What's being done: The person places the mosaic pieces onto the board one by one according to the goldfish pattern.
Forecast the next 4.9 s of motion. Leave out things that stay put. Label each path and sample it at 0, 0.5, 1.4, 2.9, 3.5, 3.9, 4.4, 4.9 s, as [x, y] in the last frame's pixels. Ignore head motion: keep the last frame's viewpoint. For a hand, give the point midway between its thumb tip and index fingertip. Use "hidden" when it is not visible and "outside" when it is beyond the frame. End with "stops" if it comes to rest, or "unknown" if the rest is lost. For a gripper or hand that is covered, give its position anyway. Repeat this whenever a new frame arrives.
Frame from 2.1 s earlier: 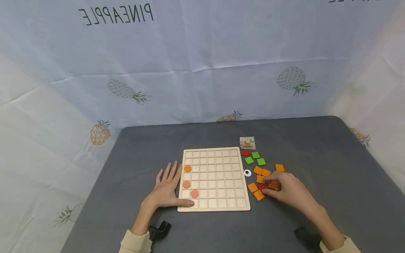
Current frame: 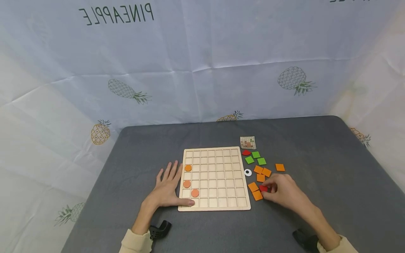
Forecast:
red quarter-circle tile: [264, 188] [260, 185] [240, 183] [204, 191] stops
right hand: [263, 194] [258, 190] [239, 188] [203, 196] stops

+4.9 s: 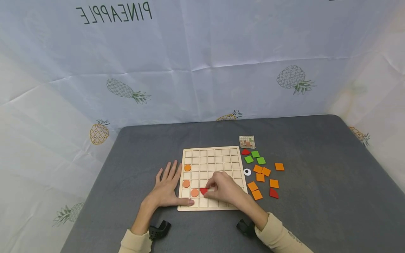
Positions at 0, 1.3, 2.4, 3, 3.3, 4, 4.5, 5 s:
right hand: [205, 196] [222, 176] [245, 174] [246, 174] [246, 174] [246, 174] [245, 174] [243, 171]

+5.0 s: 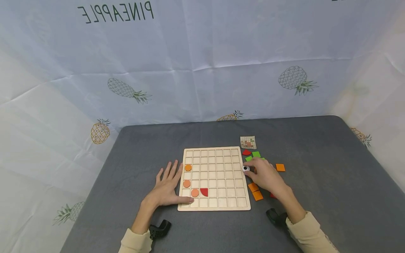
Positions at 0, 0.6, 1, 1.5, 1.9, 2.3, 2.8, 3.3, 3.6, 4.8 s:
round white eye tile: [246, 169] [233, 167] [220, 169] [209, 175] [205, 178] [203, 183] stops
right hand: [244, 172] [230, 171] [218, 173] [206, 179] [203, 183] [200, 188] [200, 189] [201, 189] [201, 189] [254, 181]

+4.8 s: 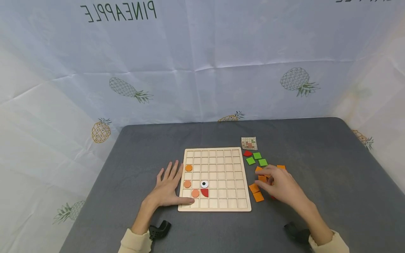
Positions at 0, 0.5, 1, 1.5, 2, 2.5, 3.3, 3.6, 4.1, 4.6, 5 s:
orange square tile: [276, 186] [276, 186] [275, 185] [273, 183] [265, 180] [240, 172] [206, 173] stops
right hand: [255, 182] [271, 186] [275, 188] [273, 188] [265, 184] [238, 176] [204, 176] [202, 177] [204, 178] [209, 176] [223, 178]

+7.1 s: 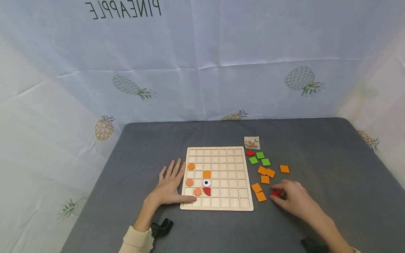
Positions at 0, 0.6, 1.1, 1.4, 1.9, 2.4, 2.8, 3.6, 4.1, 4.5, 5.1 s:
red quarter-circle tile: [276, 195] [275, 198] [275, 198] [270, 200] [269, 201] [268, 197] [254, 182] [217, 166] [208, 165] stops
right hand: [272, 197] [275, 202] [274, 203] [269, 203] [268, 204] [265, 202] [250, 187] [213, 169] [203, 169] stops

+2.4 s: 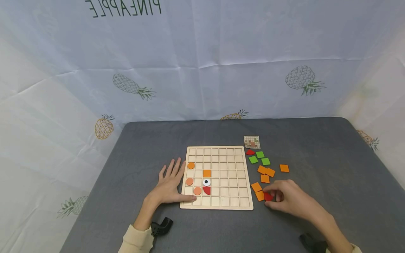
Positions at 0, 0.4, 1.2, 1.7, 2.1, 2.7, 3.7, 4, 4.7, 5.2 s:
red quarter-circle tile: [268, 197] [254, 181] [217, 166] [208, 164] stops
right hand: [265, 202] [249, 186] [213, 169] [203, 168] [204, 168] [205, 168] [205, 169] [207, 167] [232, 176] [252, 192]

